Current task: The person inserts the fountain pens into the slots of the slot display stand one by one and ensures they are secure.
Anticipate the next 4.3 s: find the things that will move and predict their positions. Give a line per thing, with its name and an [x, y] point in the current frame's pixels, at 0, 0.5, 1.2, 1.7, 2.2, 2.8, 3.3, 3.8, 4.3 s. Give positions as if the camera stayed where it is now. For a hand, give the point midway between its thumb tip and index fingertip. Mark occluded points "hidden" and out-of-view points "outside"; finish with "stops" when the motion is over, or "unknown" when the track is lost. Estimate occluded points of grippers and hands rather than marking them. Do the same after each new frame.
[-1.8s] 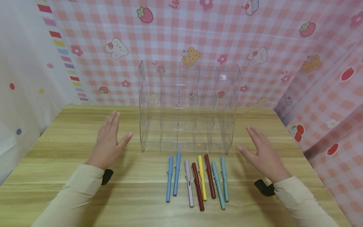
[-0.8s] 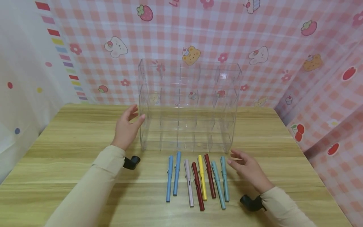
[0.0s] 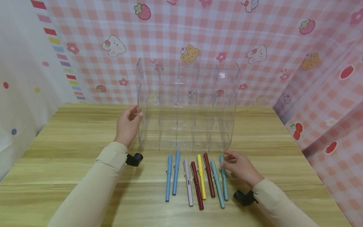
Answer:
teal fountain pen: [224, 178] [224, 178] [225, 179] [227, 179] [230, 166] [232, 121] [227, 89] [224, 64] [218, 56]
right hand: [219, 156] [218, 156] [217, 158] [218, 156] [227, 140] [240, 103] [243, 74] [243, 53] [235, 49]

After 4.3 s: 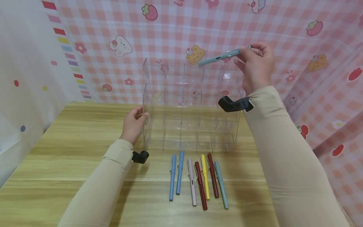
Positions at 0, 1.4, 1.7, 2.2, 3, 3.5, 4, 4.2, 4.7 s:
teal fountain pen: [225, 56] [205, 66] stops
right hand: [242, 49] [217, 57] [216, 58] [214, 59] [231, 66] [234, 91] [227, 115] [225, 125] [219, 144]

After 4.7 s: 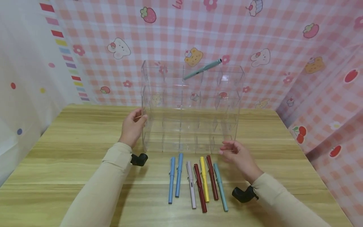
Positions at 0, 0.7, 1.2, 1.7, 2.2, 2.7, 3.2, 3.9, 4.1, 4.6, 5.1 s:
teal fountain pen: [221, 187] [221, 187] [221, 187] [221, 186] [221, 187] [226, 184] [228, 164] [236, 122] [238, 112] [240, 90] [246, 70]
right hand: [218, 145] [214, 159] [212, 163] [211, 166] [211, 166] [217, 160] [226, 141] [244, 103] [248, 96] [255, 77] [263, 62]

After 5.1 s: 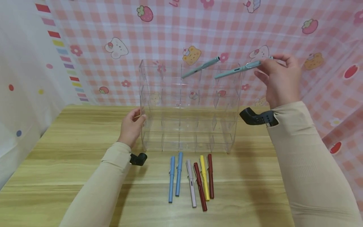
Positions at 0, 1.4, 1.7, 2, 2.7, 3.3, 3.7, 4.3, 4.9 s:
teal fountain pen: [243, 68] [226, 66] [223, 67] [222, 68] stops
right hand: [261, 60] [238, 59] [236, 61] [234, 61] [231, 61] [238, 64] [243, 77] [241, 104] [227, 132]

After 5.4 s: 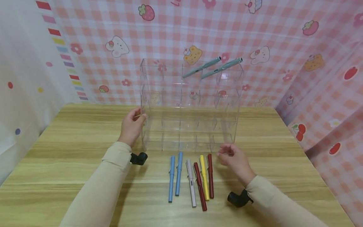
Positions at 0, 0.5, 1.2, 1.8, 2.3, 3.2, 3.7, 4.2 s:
dark red fountain pen: [211, 176] [211, 176] [211, 177] [211, 178] [213, 179] [219, 180] [223, 171] [226, 149]
right hand: [216, 149] [210, 153] [206, 156] [204, 157] [205, 159] [208, 157] [215, 146] [227, 124]

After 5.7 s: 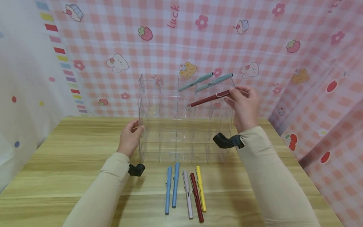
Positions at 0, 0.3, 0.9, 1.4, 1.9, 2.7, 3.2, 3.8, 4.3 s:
dark red fountain pen: [213, 98] [209, 97] [198, 102] [195, 104] stops
right hand: [230, 88] [224, 89] [210, 95] [205, 96] [204, 98] [205, 99] [212, 111] [206, 140] [198, 156]

